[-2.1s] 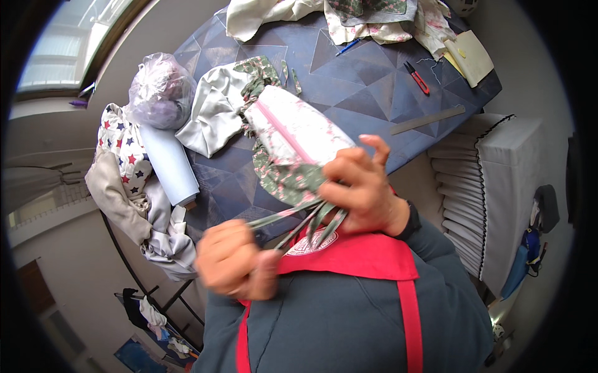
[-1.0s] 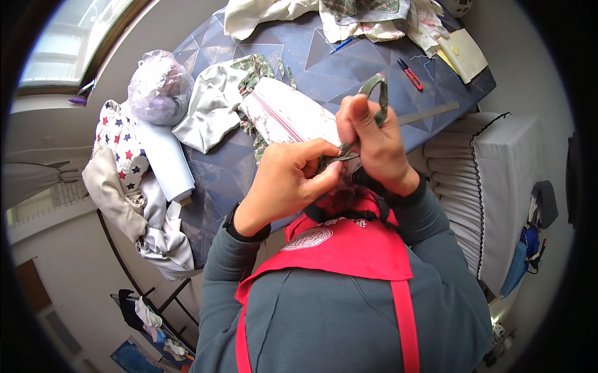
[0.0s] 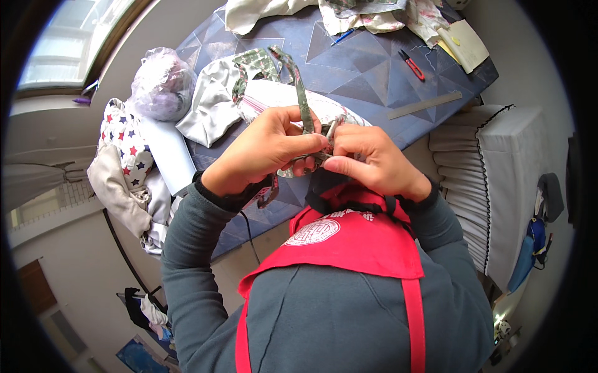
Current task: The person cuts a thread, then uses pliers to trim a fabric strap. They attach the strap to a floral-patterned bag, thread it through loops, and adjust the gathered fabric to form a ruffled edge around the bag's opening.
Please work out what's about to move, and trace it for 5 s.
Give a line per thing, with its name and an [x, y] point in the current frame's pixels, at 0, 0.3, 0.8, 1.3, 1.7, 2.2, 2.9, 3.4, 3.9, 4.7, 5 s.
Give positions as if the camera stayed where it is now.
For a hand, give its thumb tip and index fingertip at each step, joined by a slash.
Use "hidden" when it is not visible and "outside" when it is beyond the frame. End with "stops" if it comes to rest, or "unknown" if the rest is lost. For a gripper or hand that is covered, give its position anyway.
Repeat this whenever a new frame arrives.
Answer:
white floral quilted bag: [304, 104] [293, 107] [302, 110] [305, 101] [311, 78] [305, 88] [292, 104] [292, 118] [289, 110] [301, 102] [302, 114]
green floral ruffled strap: [308, 160] [319, 149] [332, 162] [332, 135] [301, 132] [305, 140] [306, 132] [321, 141] [295, 154] [309, 152] [333, 138]
left hand: [326, 138]/[320, 137] [331, 158]/[334, 148] [341, 132]/[350, 151] [349, 127]/[351, 118] [294, 91]/[306, 86] [301, 101]/[315, 110] [308, 123]/[302, 123] [315, 145]/[303, 158] [290, 109]/[302, 125] [318, 119]/[319, 122] [339, 167]/[334, 165]
right hand: [331, 164]/[348, 162] [339, 148]/[351, 154] [348, 115]/[344, 135] [329, 173]/[352, 178] [343, 171]/[366, 177] [339, 104]/[345, 114] [339, 73]/[364, 92] [354, 75]/[379, 85] [401, 57]/[422, 72] [357, 134]/[369, 136] [343, 134]/[337, 117]

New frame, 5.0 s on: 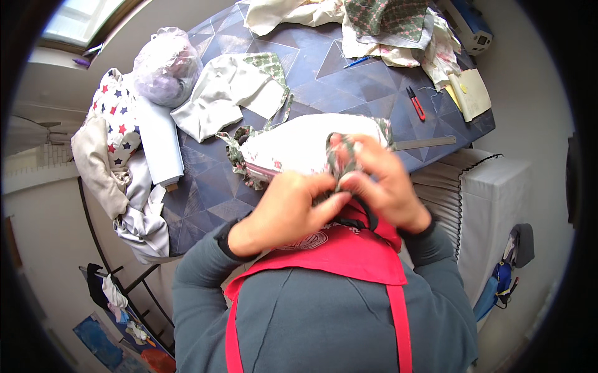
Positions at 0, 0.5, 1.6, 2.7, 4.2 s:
white floral quilted bag: [313, 142] [311, 162] [304, 168] [318, 155] [351, 135]
green floral ruffled strap: [338, 173] [283, 200] [272, 205] [307, 188] [290, 177]
left hand: [337, 200]/[332, 195] [332, 236]/[319, 235] [303, 270]/[280, 266] [319, 204]/[275, 159] [293, 163]/[300, 161]
right hand: [350, 173]/[347, 154] [361, 190]/[370, 219] [364, 194]/[365, 229] [340, 189]/[331, 175] [351, 191]/[350, 188]

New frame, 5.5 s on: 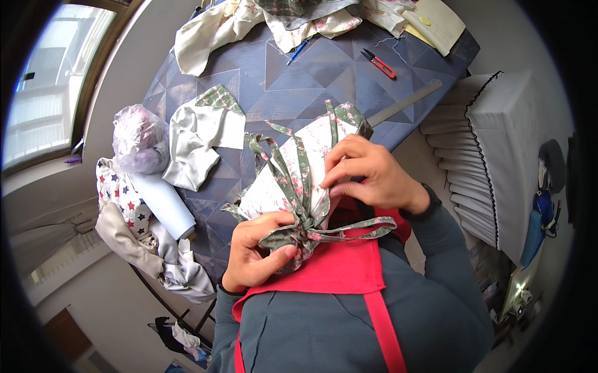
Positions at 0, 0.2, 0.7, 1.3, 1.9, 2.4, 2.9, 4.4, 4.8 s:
white floral quilted bag: [297, 173] [300, 172] [303, 173] [304, 177] [310, 168] [313, 160] [314, 153] [254, 105] [254, 105]
green floral ruffled strap: [292, 241] [293, 241] [299, 242] [312, 232] [311, 226] [313, 207] [301, 147] [359, 181] [368, 174]
left hand: [292, 251]/[288, 248] [292, 250]/[289, 248] [297, 252]/[296, 245] [312, 240]/[318, 225] [307, 231]/[316, 215] [314, 217]/[319, 189] [284, 161]/[302, 104] [307, 155]/[309, 150] [290, 161]/[296, 148]
right hand: [342, 189]/[336, 178] [368, 133]/[370, 144] [359, 192]/[358, 188] [310, 144]/[293, 111] [356, 115]/[374, 139] [380, 125]/[388, 132] [439, 114]/[409, 110] [380, 197]/[391, 198] [382, 182]/[396, 176]

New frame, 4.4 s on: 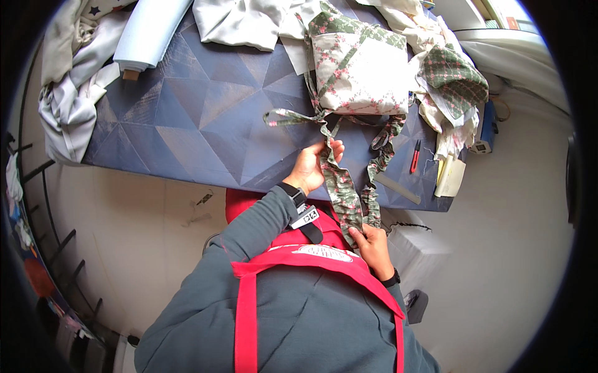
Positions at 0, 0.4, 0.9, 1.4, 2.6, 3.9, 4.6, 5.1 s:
green floral ruffled strap: [346, 205] [359, 208] [355, 213] [379, 210] [365, 201] [362, 207] [353, 215] [305, 224]
left hand: [324, 143]/[333, 143] [314, 132]/[333, 132] [329, 162]/[352, 169] [309, 146]/[332, 143] [314, 176]/[321, 179] [323, 197]/[340, 200] [352, 216]/[366, 208] [277, 230]/[292, 224]
right hand: [350, 231]/[353, 237] [363, 223]/[371, 227] [359, 230]/[362, 226] [383, 226]/[388, 223] [389, 210]/[390, 210] [387, 215]/[388, 213] [378, 223]/[379, 213] [348, 194]/[339, 176]

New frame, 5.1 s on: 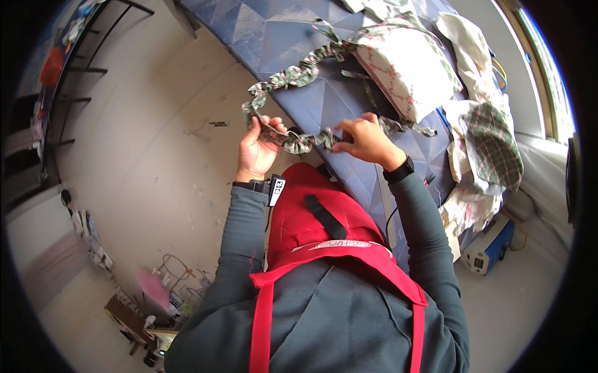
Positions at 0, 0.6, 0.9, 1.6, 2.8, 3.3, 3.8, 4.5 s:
green floral ruffled strap: [276, 138] [265, 125] [265, 122] [268, 131] [274, 143] [267, 139] [251, 154] [307, 155]
left hand: [248, 118]/[264, 121] [264, 122]/[281, 124] [257, 121]/[268, 132] [272, 133]/[295, 135] [306, 150]/[310, 143] [280, 149]/[289, 148] [235, 146]/[255, 152] [304, 96]/[295, 88]
right hand: [335, 150]/[338, 129] [335, 168]/[344, 166] [333, 166]/[344, 165] [331, 168]/[338, 164] [359, 154]/[366, 150] [356, 154]/[361, 150] [340, 123]/[336, 103] [324, 76]/[307, 69]

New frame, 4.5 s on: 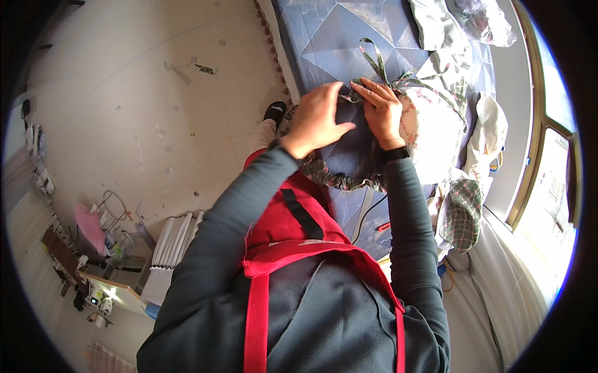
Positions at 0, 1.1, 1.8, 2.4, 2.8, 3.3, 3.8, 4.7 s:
white floral quilted bag: [430, 132] [430, 132] [430, 132] [444, 196] [418, 345] [107, 281] [79, 213] [122, 171]
green floral ruffled strap: [313, 168] [317, 146] [308, 154] [317, 106] hidden [16, 213] [25, 191] hidden
left hand: [337, 107]/[332, 94] [305, 161]/[301, 159] [304, 151]/[307, 164] [316, 169]/[341, 53] unknown
right hand: [366, 97]/[355, 83] [357, 119]/[354, 111] [354, 110]/[347, 109] [336, 222]/[343, 203] [364, 305]/[424, 277] [137, 273]/[135, 244] [47, 206]/[60, 194] unknown

